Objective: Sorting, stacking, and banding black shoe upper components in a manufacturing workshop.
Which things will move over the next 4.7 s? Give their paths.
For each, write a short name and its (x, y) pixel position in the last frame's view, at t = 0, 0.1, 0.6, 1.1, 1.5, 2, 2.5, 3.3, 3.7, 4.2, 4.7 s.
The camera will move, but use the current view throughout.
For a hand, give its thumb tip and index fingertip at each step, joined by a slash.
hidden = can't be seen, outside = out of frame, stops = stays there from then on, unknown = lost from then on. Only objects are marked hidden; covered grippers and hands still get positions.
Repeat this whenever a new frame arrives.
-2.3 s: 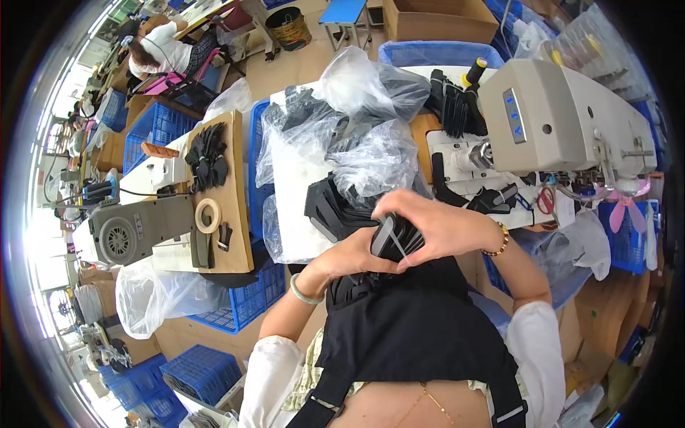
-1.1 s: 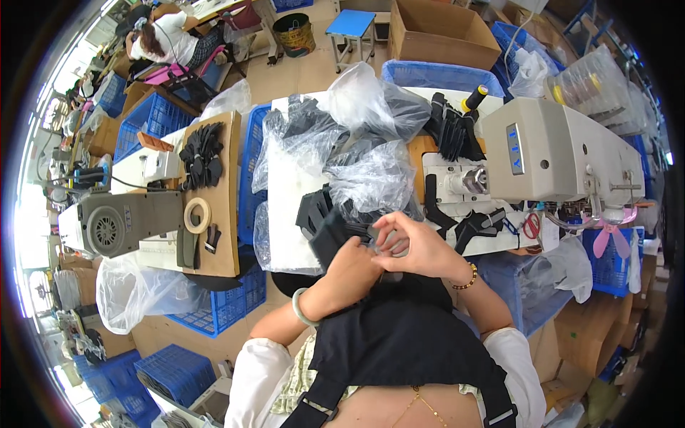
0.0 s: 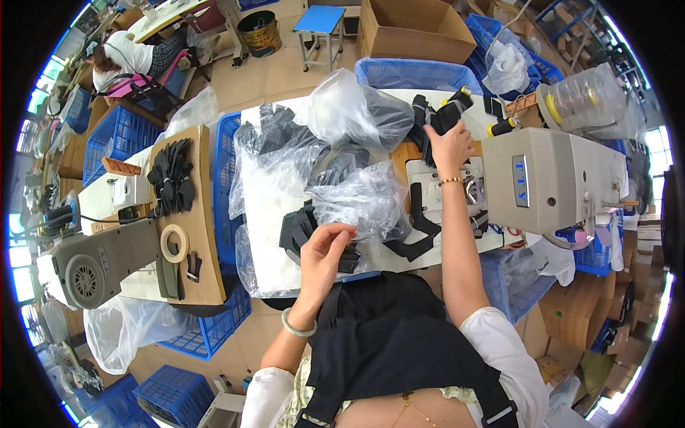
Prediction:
banded bundle of black shoe pieces: (445, 118) (446, 125) (481, 133) (451, 143) stops
thick stack of black shoe pieces: (340, 255) (340, 255) (340, 255) (340, 255) (340, 255) (317, 243) (320, 267) (298, 300) (291, 294) (296, 285) (306, 311)
left hand: (346, 233)/(353, 228) (358, 205)/(365, 199) (414, 145)/(426, 129) (362, 129)/(366, 121) (296, 258)/(293, 257) (328, 240)/(306, 238) (317, 252)/(316, 246) (292, 284)/(288, 273) (294, 272)/(283, 264) (293, 262)/(291, 261) (299, 269)/(308, 263)
right hand: (432, 131)/(460, 124) (431, 138)/(459, 133) (458, 138)/(485, 147) (434, 148)/(471, 139) (349, 258)/(341, 252) (341, 257)/(334, 239) (339, 272)/(333, 243) (309, 264)/(315, 240) (311, 257)/(314, 239) (300, 257)/(304, 240) (308, 273)/(292, 285)

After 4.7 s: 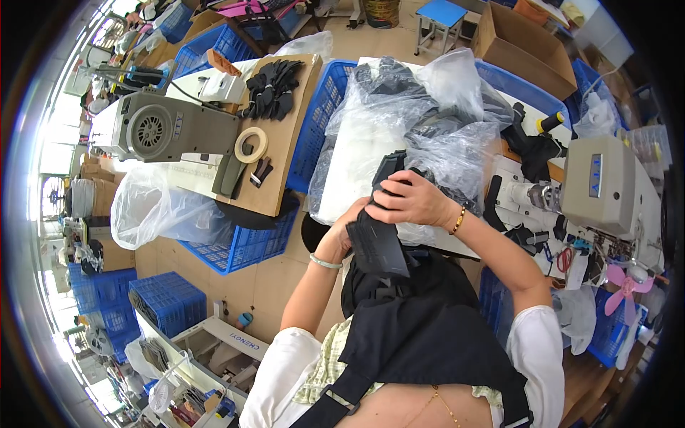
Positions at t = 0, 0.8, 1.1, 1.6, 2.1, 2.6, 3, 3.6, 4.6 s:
thick stack of black shoe pieces: (377, 230) (425, 221) (441, 237) (444, 221) (447, 243) (448, 243) (451, 239) (451, 234) (446, 230)
left hand: (375, 202)/(385, 201) (414, 220)/(432, 200) (427, 226)/(445, 216) (450, 243)/(446, 215) (443, 246)/(447, 223) (443, 247)/(443, 228) (447, 247)/(452, 230) (454, 238)/(456, 219) (451, 237)/(450, 214)
right hand: (390, 201)/(373, 202) (466, 212)/(489, 162) (451, 225)/(448, 168) (430, 206)/(453, 181) (443, 233)/(458, 190) (447, 225)/(465, 188) (441, 227)/(458, 188) (467, 226)/(473, 197) (473, 217)/(478, 202)

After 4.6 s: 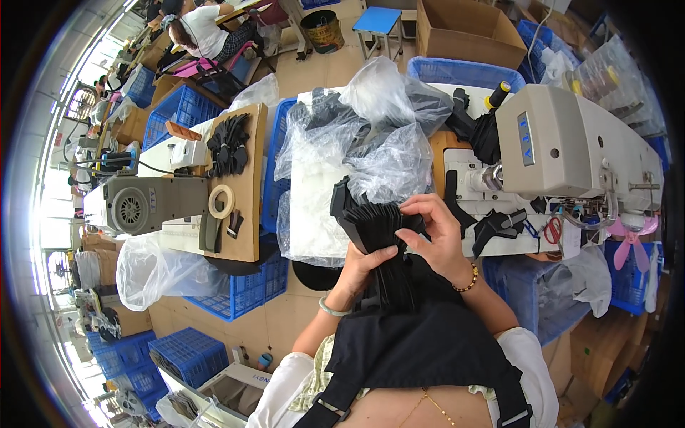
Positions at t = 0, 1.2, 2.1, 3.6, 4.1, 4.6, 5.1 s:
thick stack of black shoe pieces: (383, 246) (390, 248) (392, 249) (397, 248) stops
left hand: (394, 251)/(392, 227) (391, 250)/(394, 229) (386, 249)/(393, 229) (401, 247)/(404, 221) (402, 246)/(407, 224) stops
right hand: (406, 226)/(406, 211) (389, 239)/(411, 216) (389, 241)/(390, 209) (411, 231)/(398, 212) (411, 227)/(408, 207) (400, 228)/(418, 209) (414, 224)/(397, 214)

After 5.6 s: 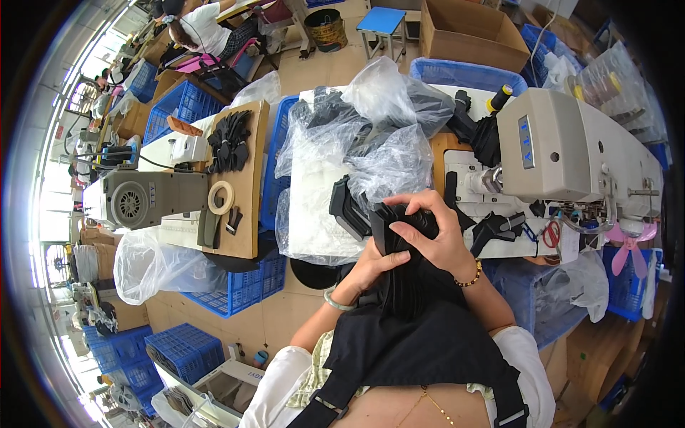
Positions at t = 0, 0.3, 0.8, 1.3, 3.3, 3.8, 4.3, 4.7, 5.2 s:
thick stack of black shoe pieces: (402, 250) (404, 249) (404, 246) (401, 257) (386, 232) (385, 222) (390, 224) (390, 237) (390, 175)
thin stack of black shoe pieces: hidden hidden (367, 239) (330, 215) stops
left hand: (407, 255)/(408, 229) (406, 255)/(403, 224) (392, 255)/(399, 236) (339, 213)/(321, 225) (398, 253)/(401, 233) (397, 242)/(395, 220) (410, 237)/(405, 214) (387, 249)/(404, 230) (377, 171)/(372, 147)
right hand: (397, 228)/(412, 212) (401, 222)/(411, 211) (405, 219)/(399, 191) (406, 224)/(393, 208) (398, 244)/(387, 196) (413, 253)/(423, 231) (457, 226)/(447, 199) (400, 247)/(405, 216) (392, 222)/(402, 178)

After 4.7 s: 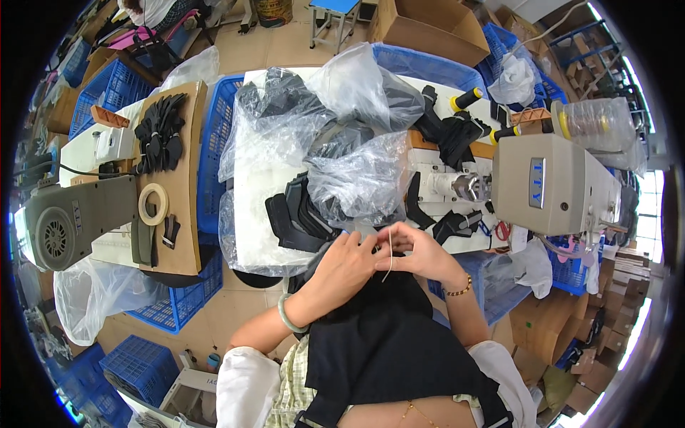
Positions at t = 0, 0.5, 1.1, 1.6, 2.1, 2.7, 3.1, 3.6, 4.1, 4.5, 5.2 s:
thick stack of black shoe pieces: (369, 255) (375, 190) (434, 129) stops
thin stack of black shoe pieces: (285, 226) (285, 226) (285, 226) (285, 226) (283, 223) (277, 238) (313, 275) hidden hidden hidden hidden
left hand: (365, 266)/(384, 246) (367, 189)/(353, 155) (338, 170)/(349, 169) (279, 189)/(276, 183) (287, 227)/(268, 225) (282, 230)/(272, 230) (312, 288)/(308, 276) (293, 233)/(287, 228) (299, 229)/(292, 227) (299, 228)/(296, 228) (300, 242)/(299, 229)
right hand: (383, 266)/(382, 230) (377, 243)/(383, 190) (443, 135)/(426, 131) (448, 150)/(476, 144) (364, 240)/(359, 226) (309, 246)/(307, 229) (319, 278)/(313, 270) (322, 248)/(311, 237) (306, 236)/(318, 209) (312, 234)/(319, 212) (313, 236)/(317, 218)

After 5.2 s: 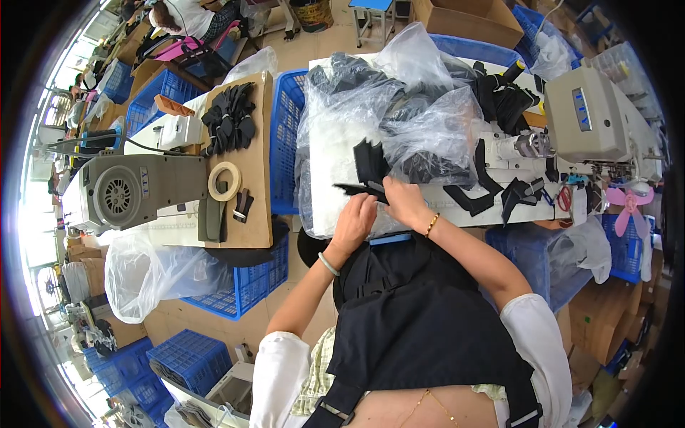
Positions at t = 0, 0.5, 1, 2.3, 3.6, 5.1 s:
stack of black and grey angled shoe pieces: (370, 174) (399, 191) (441, 194) (463, 186) stops
left hand: (376, 209)/(375, 194) (399, 214)/(395, 177) (413, 194)/(431, 182) (455, 203)/(451, 194) stops
right hand: (387, 205)/(390, 186) (423, 165)/(402, 182) (446, 206)/(447, 184) (469, 200)/(466, 158) (470, 183)/(479, 170) (473, 183)/(477, 170)

